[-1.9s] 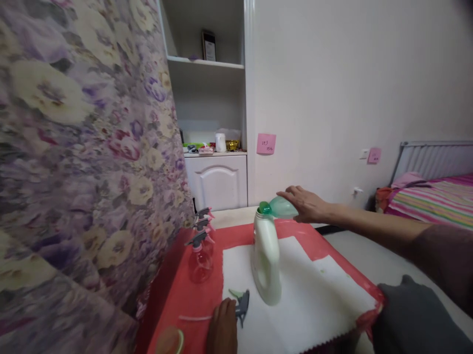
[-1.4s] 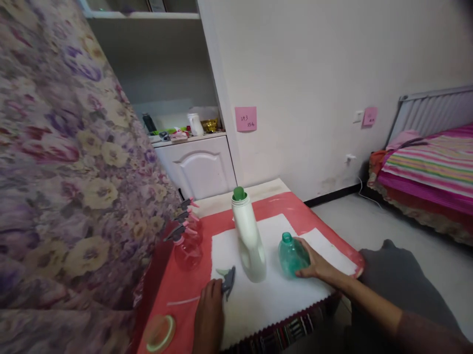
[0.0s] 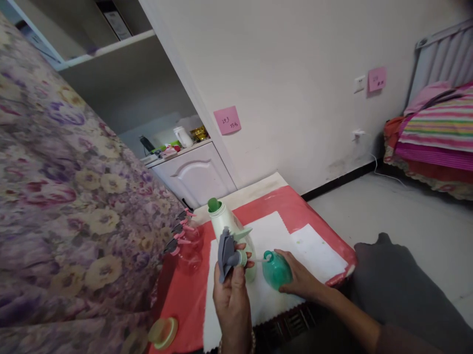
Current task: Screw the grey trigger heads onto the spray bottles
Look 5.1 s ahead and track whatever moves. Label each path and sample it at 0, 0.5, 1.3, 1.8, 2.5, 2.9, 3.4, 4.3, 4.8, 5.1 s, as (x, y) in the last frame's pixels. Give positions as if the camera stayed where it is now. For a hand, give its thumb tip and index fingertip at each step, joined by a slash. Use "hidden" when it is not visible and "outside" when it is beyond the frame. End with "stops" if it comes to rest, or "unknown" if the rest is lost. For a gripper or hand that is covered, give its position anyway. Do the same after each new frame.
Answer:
grey trigger head with pale green lever: (228, 254) (249, 246) (262, 249) (264, 249) (264, 248) stops
left hand: (237, 265)/(229, 248) (256, 255)/(251, 244) (272, 256)/(266, 255) (271, 260)/(267, 256) (260, 256)/(262, 252) (266, 249)/(265, 252) stops
right hand: (281, 292)/(274, 251) (281, 292)/(274, 251) (282, 290)/(275, 252) (279, 265)/(272, 246) (268, 258)/(265, 258) (270, 259)/(270, 260) (266, 261)/(272, 257) (265, 261)/(269, 256) (267, 262)/(268, 254) (269, 264)/(267, 251)

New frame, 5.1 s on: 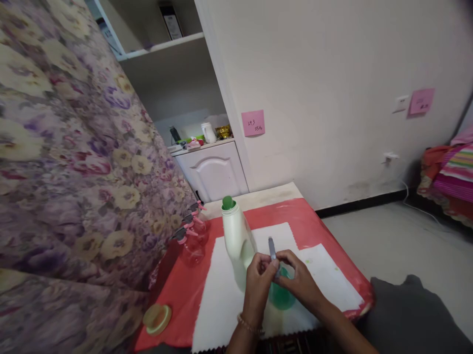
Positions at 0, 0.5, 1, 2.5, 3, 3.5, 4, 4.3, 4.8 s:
green translucent spray bottle: (282, 292) (282, 291) (280, 287) hidden (220, 310) (221, 304) (219, 307) (217, 308) (215, 303)
grey trigger head with pale green lever: (273, 254) (272, 256) (273, 256) hidden (207, 280) (207, 278) (206, 277) stops
left hand: (277, 260)/(273, 266) (264, 261)/(271, 262) (282, 299)/(270, 267) unknown
right hand: (275, 275)/(274, 260) (278, 279)/(275, 259) (288, 301)/(281, 266) (286, 326)/(275, 301) (283, 327)/(273, 305) (284, 329)/(274, 305) stops

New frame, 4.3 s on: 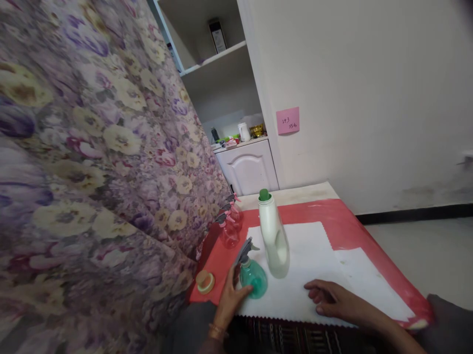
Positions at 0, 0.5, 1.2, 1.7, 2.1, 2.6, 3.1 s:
green translucent spray bottle: (253, 279) (251, 275) (250, 273) (247, 273) (239, 268) (227, 257) (224, 253)
grey trigger head with pale green lever: (244, 251) (243, 250) (243, 250) (244, 249) (231, 247) (218, 238) (215, 236)
left hand: (252, 285)/(242, 264) (257, 281)/(240, 265) (255, 276)/(239, 265) (251, 279)/(237, 265) (241, 275)/(230, 264) (229, 260)/(219, 253) (225, 258)/(214, 250)
right hand: (318, 311)/(306, 290) (319, 311)/(306, 290) (308, 322)/(293, 301) (305, 329)/(291, 308) (305, 332)/(290, 312) (303, 331)/(289, 313) (306, 335)/(289, 315)

